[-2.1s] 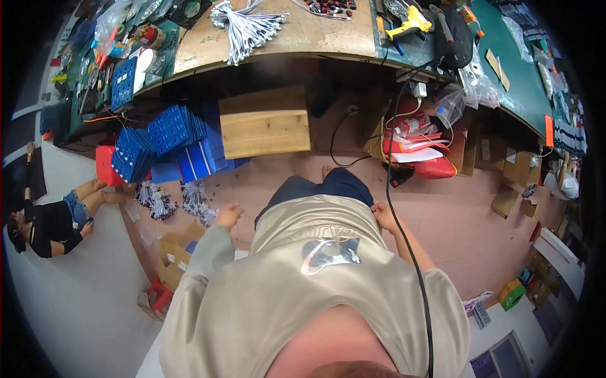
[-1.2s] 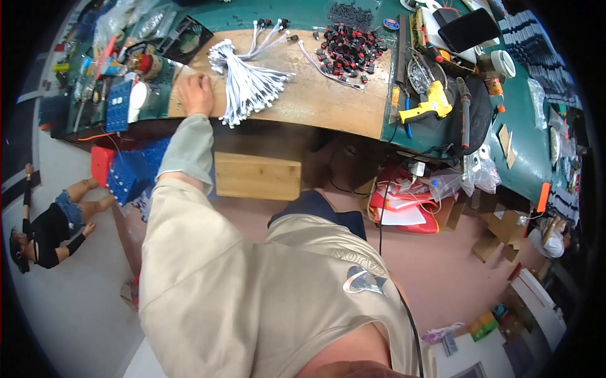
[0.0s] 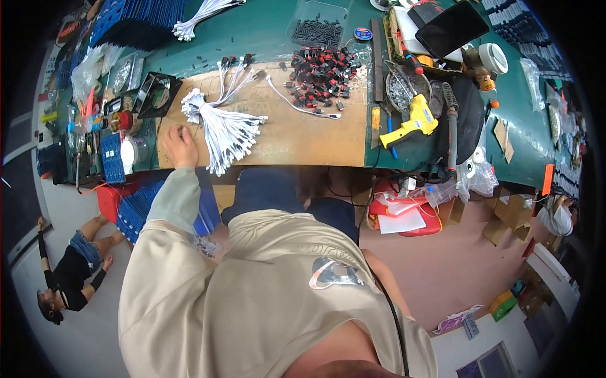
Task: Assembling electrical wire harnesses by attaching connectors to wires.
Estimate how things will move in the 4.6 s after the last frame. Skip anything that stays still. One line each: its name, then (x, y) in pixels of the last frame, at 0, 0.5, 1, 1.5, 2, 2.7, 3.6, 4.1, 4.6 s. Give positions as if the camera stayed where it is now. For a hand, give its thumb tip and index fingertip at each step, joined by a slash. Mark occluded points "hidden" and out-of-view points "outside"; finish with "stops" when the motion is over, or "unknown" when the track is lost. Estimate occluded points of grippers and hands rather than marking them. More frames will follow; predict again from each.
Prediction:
left hand: (186, 129)/(180, 126) (183, 135)/(177, 132) (184, 137)/(178, 133) (194, 142)/(190, 135) (208, 147)/(204, 141) (206, 143)/(202, 137) (213, 148)/(211, 141) (198, 119)/(197, 112) (198, 111)/(200, 106)
right hand: (348, 261)/(349, 259) (304, 183)/(305, 176) (336, 194)/(337, 185) (316, 157)/(320, 148) (374, 175)/(377, 174) (355, 170)/(355, 166) unknown

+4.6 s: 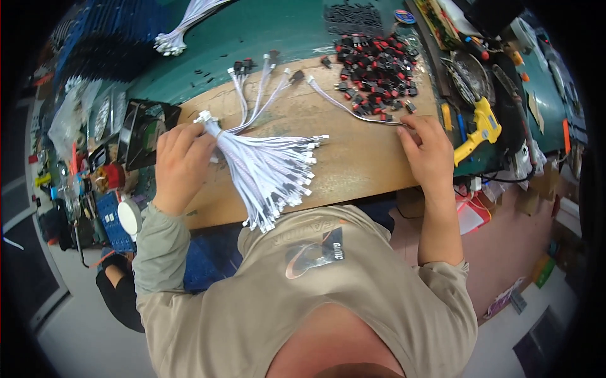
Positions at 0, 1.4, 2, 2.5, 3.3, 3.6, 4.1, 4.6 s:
single white wire with connectors: (352, 112) (326, 15) (245, 99) (242, 114) (224, 137) (221, 124) (214, 121) (222, 121)
tied bundle of white wires: (254, 163) (263, 181) stops
left hand: (208, 148)/(210, 139) (308, 32)/(324, 17) (235, 112)/(255, 103) (244, 129)/(251, 115) (209, 129)/(235, 121) (207, 133)/(228, 124) (202, 132)/(220, 121) (213, 133)/(226, 124)
right hand: (404, 131)/(407, 120) (349, 15)/outside (261, 116)/(254, 89) (248, 118)/(249, 102) (247, 136)/(243, 115) (229, 136)/(235, 119) (237, 116)/(235, 109) (232, 130)/(234, 120)

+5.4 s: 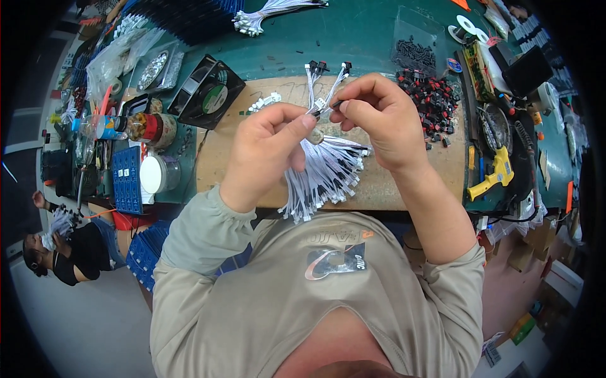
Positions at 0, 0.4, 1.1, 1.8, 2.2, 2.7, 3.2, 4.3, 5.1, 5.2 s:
single white wire with connectors: (313, 113) (315, 114) (316, 126) (317, 172) (302, 166) (316, 161) (318, 136) (292, 138) (318, 111) (334, 110)
tied bundle of white wires: (320, 170) (320, 170) (320, 170) (320, 170) (320, 170) (320, 170) (320, 170) (320, 157) (327, 169) (327, 169)
left hand: (311, 118)/(313, 122) (314, 120)/(316, 124) (314, 136)/(316, 129) (315, 179)/(314, 171) (304, 171)/(306, 159) (325, 167)/(323, 154) (326, 143)/(325, 136) (294, 142)/(295, 134) (320, 120)/(319, 110) (335, 117)/(334, 110)
right hand: (346, 103)/(341, 97) (343, 105)/(337, 100) (329, 127)/(328, 124) (327, 172)/(324, 168) (326, 167)/(321, 159) (335, 162)/(331, 159) (378, 137)/(377, 123) (296, 224)/(295, 206) (405, 116)/(406, 105) (401, 119)/(400, 110)

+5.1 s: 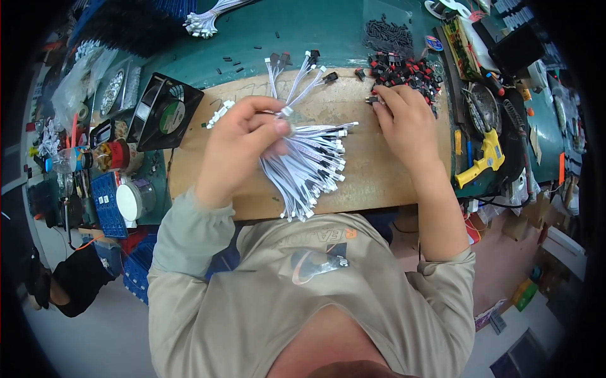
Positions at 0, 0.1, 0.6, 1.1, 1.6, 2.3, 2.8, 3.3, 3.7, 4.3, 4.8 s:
single white wire with connectors: (280, 114) (299, 110) (306, 114) (297, 118) (305, 123) (307, 123) (307, 124) (307, 127) stops
black and red rocker switch: (372, 99) (371, 100) (351, 107) (337, 121) (336, 121) (339, 121) (339, 123) (339, 126) (338, 131) (334, 133) (330, 132)
left hand: (283, 125)/(282, 112) (299, 120)/(299, 110) (312, 121)/(307, 112) (310, 126)/(295, 115) (311, 130)/(303, 120) (314, 129)/(304, 120) (314, 131)/(304, 119) (315, 135)/(304, 123) (316, 134)/(305, 124) (315, 137)/(305, 129) (314, 137)/(313, 130)
right hand: (381, 105)/(382, 92) (378, 108)/(376, 97) (359, 111)/(352, 101) (339, 125)/(337, 110) (338, 132)/(332, 114) (339, 134)/(337, 113) (339, 137)/(336, 116) (340, 139)/(339, 117) (339, 143)/(338, 121) stops

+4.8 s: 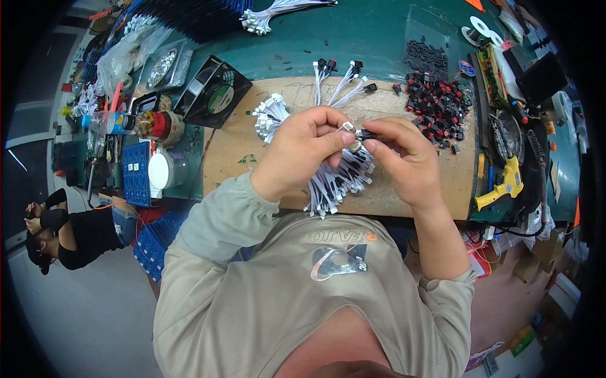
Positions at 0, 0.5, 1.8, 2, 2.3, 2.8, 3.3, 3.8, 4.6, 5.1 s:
single white wire with connectors: (345, 129) (345, 131) (348, 129) (362, 134) (358, 135) (362, 138) (363, 145) (350, 146) (327, 126) (331, 117)
black and red rocker switch: (365, 135) (365, 137) (364, 131) hidden hidden hidden hidden (360, 148) (343, 126) (346, 119)
left hand: (351, 136)/(350, 131) (350, 137)/(347, 133) (352, 134)/(345, 133) (361, 140)/(353, 135) (358, 144)/(350, 138) (361, 149)/(354, 142) (361, 155)/(357, 151) (352, 154)/(346, 152) (331, 134)/(327, 132) (330, 123)/(325, 121)
right hand: (373, 145)/(369, 126) (373, 148)/(368, 128) (372, 141)/(368, 123) (375, 137)/(375, 127) (372, 132)/(371, 126) (376, 138)/(375, 131) (377, 147)/(377, 137) (365, 150)/(364, 138) (471, 158)/(469, 147) (494, 188)/(494, 200)

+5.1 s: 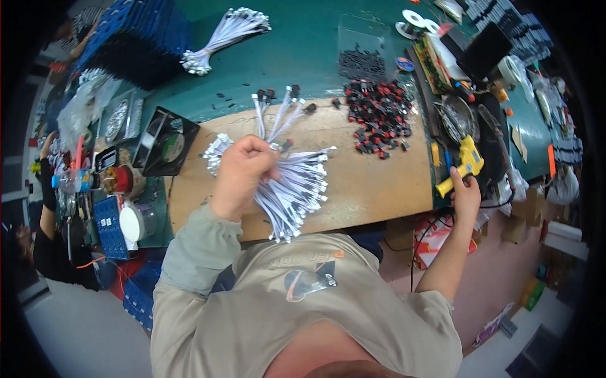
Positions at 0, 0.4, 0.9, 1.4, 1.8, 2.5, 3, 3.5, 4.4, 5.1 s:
single white wire with connectors: (273, 147) (263, 148) (265, 148) (265, 149) (268, 144) (277, 136) (282, 139) (280, 137) (279, 137) hidden
black and red rocker switch: (287, 146) (277, 146) (279, 145) (278, 146) (281, 143) (288, 134) (292, 134) (290, 135) (289, 135) hidden
yellow soldering gun: (469, 160) (485, 168) (482, 167) (485, 173) (486, 171) (434, 174) (385, 194) (382, 195) stops
left hand: (273, 153)/(268, 152) (266, 154)/(262, 154) (268, 153)/(264, 154) (266, 155)/(263, 155) (269, 150)/(267, 151) (283, 141)/(281, 145) stops
right hand: (453, 169)/(457, 180) (466, 172)/(474, 169) (469, 174)/(468, 165) (472, 178)/(470, 173) (470, 176)/(469, 176) (415, 201)/(411, 166) (363, 226)/(357, 191) (359, 225)/(354, 196) stops

